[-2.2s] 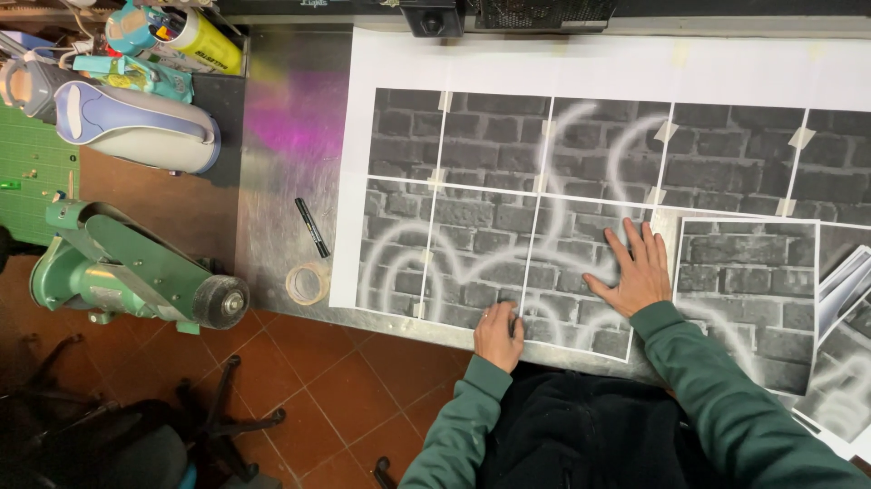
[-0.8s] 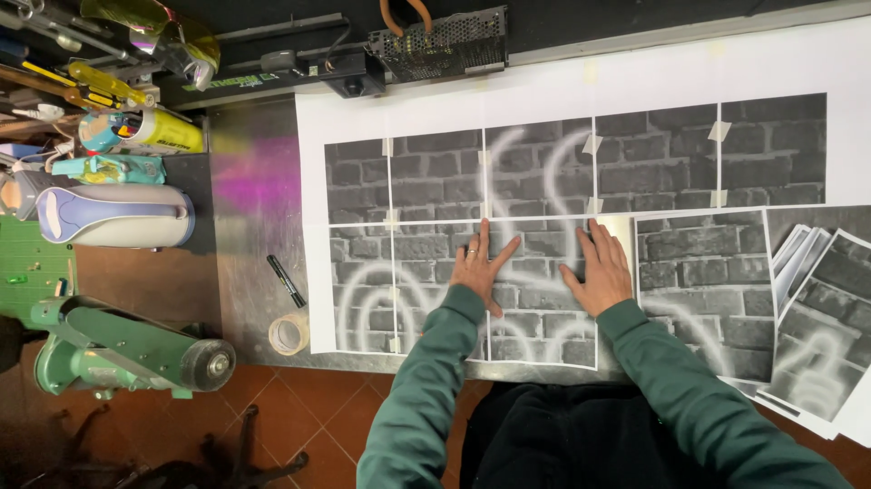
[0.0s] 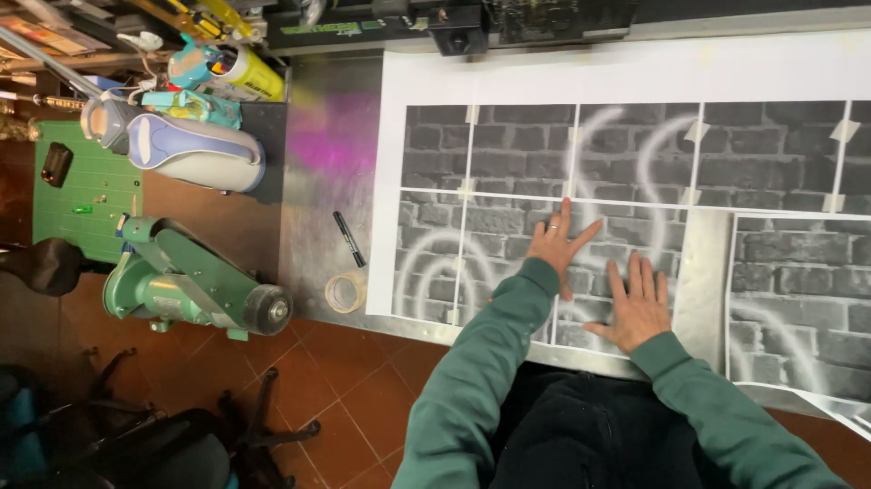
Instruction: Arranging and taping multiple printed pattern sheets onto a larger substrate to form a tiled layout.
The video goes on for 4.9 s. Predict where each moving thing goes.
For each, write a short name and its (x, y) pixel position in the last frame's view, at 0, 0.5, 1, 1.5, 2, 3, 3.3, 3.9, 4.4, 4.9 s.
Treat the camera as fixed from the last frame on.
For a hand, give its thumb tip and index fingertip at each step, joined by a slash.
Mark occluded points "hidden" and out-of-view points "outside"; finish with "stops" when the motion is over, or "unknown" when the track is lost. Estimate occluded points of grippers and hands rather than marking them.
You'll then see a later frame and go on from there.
roll of masking tape: (346, 292) (346, 292) (359, 310) (378, 322) (374, 323) (366, 330) (343, 304) (326, 296) stops
small piece of masking tape: hidden hidden hidden hidden hidden (403, 328) (463, 257) (448, 302) (492, 304) hidden
left hand: (561, 299)/(601, 218) (392, 301)/(381, 290) (370, 328)/(372, 322) (402, 328)/(394, 304) (410, 330)/(411, 324) (398, 344)/(402, 331) (374, 308)/(368, 290) (444, 307)/(430, 263) (492, 303)/(492, 291) (519, 300)/(520, 292)
right hand: (587, 326)/(614, 260) (536, 300)/(554, 269) (379, 329)/(374, 295) (402, 330)/(408, 327) (396, 336)/(397, 319) (409, 335)/(413, 329) (476, 292)/(473, 266) (460, 313)/(456, 295) (502, 309)/(511, 295) (531, 300)/(534, 296)

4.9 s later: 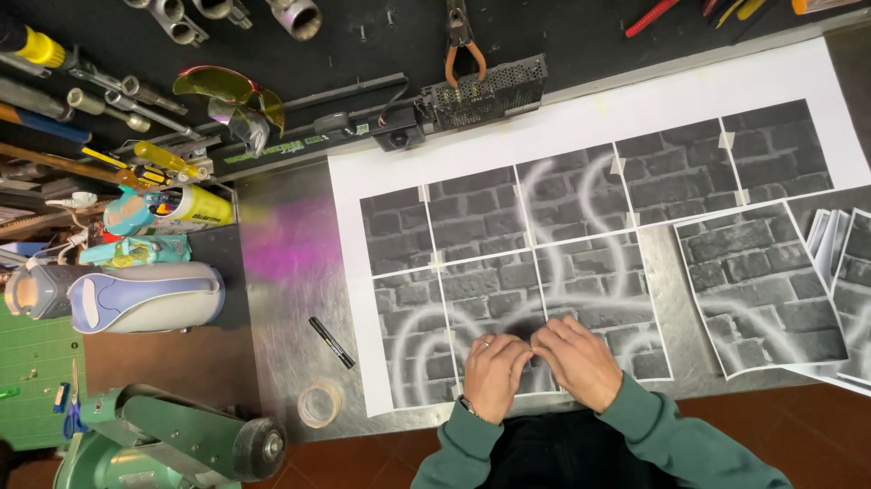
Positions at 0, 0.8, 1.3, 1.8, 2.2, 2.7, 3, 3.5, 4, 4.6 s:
left hand: (527, 351)/(525, 344) (561, 327)/(548, 268) (567, 339)/(540, 265) (568, 338)/(540, 263) (569, 337)/(541, 261) (570, 336)/(540, 262) (568, 334)/(543, 261) (566, 335)/(546, 267) (563, 336)/(549, 275) (554, 400)/(558, 377)
right hand: (537, 348)/(539, 344) (563, 305)/(564, 259) (551, 256)/(549, 248) (538, 253)/(545, 226) (535, 252)/(539, 224) (525, 247)/(550, 215) (546, 251)/(555, 218) (551, 277)/(547, 267) (571, 374)/(568, 341) (563, 392)/(564, 346)

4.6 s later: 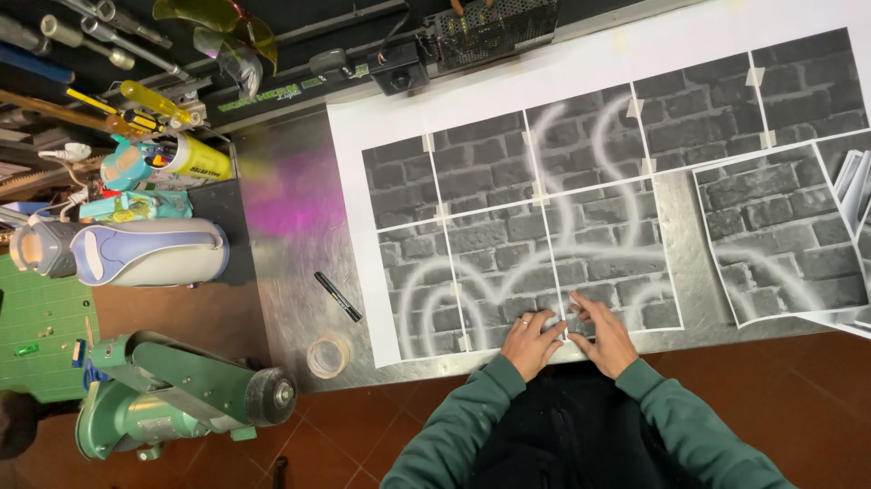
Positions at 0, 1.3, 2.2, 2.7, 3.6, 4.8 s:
roll of masking tape: (329, 355) (329, 355) (329, 355) (325, 363) (428, 373) (457, 362)
left hand: (561, 346)/(565, 324) (555, 346)/(564, 324) (552, 349)/(563, 321) (353, 370)/(337, 359) (445, 385)/(439, 380) (484, 371)/(487, 358)
right hand: (570, 338)/(572, 294) (568, 341)/(588, 320) (566, 341)/(594, 325) (554, 332)/(564, 322) (449, 374)/(451, 367) (520, 307)/(515, 303)

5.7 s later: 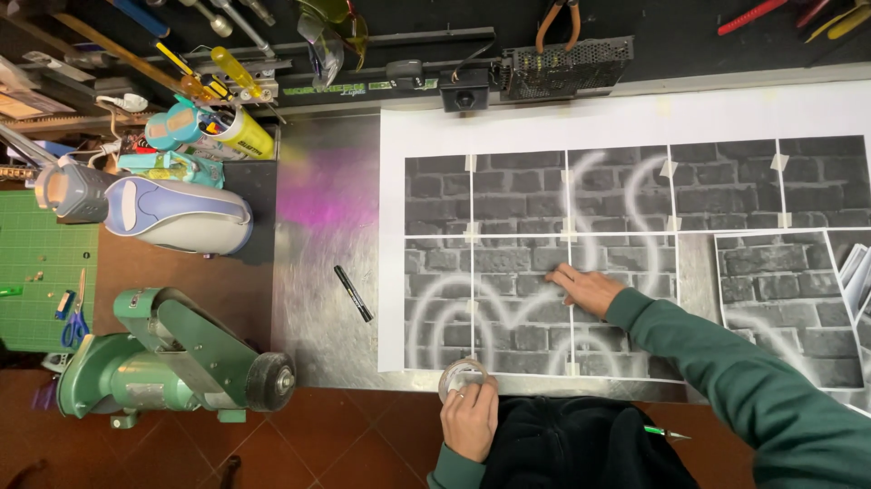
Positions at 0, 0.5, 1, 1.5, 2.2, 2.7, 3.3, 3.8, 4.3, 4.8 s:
roll of masking tape: (464, 382) (461, 384) (446, 389) (447, 379) (631, 398) (728, 397) (647, 384) (614, 389) (609, 388) (619, 379)
brick print sheet with one curved line: (784, 307) (784, 307) (784, 307) (784, 307) (784, 307) (784, 307) (784, 307) (779, 313) (760, 317) (751, 311)
stack of printed sheets: (857, 306) (857, 306) (857, 306) (857, 306) (870, 338) outside outside stops
small piece of masking tape: (565, 283) (567, 293) (568, 293) (567, 300) stops
left hand: (492, 389)/(492, 381) (490, 389)/(489, 382) (474, 394)/(474, 386) (474, 388)/(473, 384) (654, 403)/(654, 396) (750, 401)/(749, 395) (666, 395)/(671, 379) (636, 392)/(632, 379) (630, 395)/(630, 381) (639, 387)/(639, 375)
right hand: (568, 299)/(548, 278) (566, 287)/(585, 278) (567, 294)/(582, 275) (581, 305)/(585, 292) outside outside outside (789, 334)/(789, 318) (776, 332)/(775, 316) (764, 331)/(762, 317)

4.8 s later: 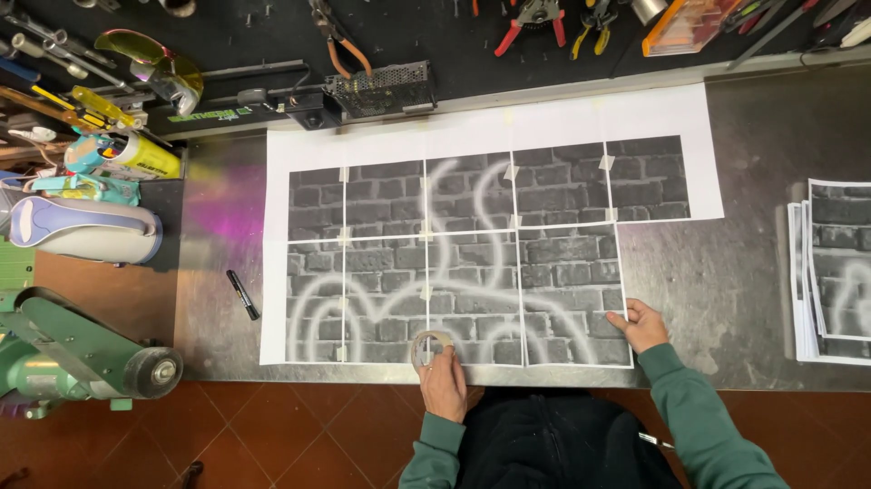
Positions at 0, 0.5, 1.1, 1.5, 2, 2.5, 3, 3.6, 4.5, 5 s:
roll of masking tape: (433, 350) (446, 341) (482, 326) (488, 329) (483, 330) (536, 328) (551, 325) (651, 317) (687, 313) (687, 313)
small piece of masking tape: hidden hidden hidden hidden hidden hidden (602, 335) (732, 318) (625, 327) (577, 306)
left hand: (454, 359)/(451, 347) (468, 350)/(465, 340) (515, 358)/(502, 331) (518, 357)/(509, 330) (511, 353)/(505, 328) (553, 350)/(553, 318) (582, 341)/(581, 338) (668, 353)/(702, 338) (622, 327)/(619, 319) (558, 312)/(550, 284)
right hand: (608, 316)/(613, 304) (604, 314)/(612, 303) (605, 314)/(613, 304) (603, 316)/(613, 304) (610, 309)/(633, 291) (565, 341)/(565, 325) (601, 343)/(609, 313) (738, 323)/(740, 310) (632, 330)/(629, 290) (585, 308)/(587, 300)

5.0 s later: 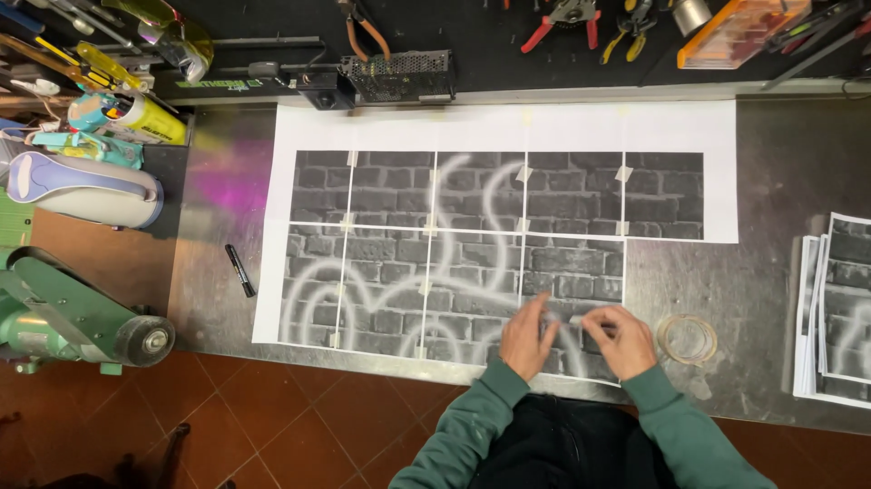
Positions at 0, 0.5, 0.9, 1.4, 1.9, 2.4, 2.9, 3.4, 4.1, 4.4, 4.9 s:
small piece of masking tape: (577, 321) (616, 251) (637, 251) (664, 231) (663, 229) (667, 229) (663, 229) (657, 255) (667, 238) stops
left hand: (557, 326)/(552, 296) (538, 322)/(534, 282) (540, 333)/(533, 280) (540, 335)/(533, 278) (542, 337)/(534, 275) (541, 338)/(535, 272) (538, 339)/(537, 265) (537, 338)/(542, 264) (539, 337)/(525, 254) stops
right hand: (585, 324)/(588, 315) (587, 298)/(619, 255) (611, 284)/(654, 252) (626, 264)/(667, 237) (623, 261)/(668, 235) (622, 262)/(667, 234) (620, 265)/(664, 236) (617, 284)/(656, 259) (627, 267)/(669, 244) stops

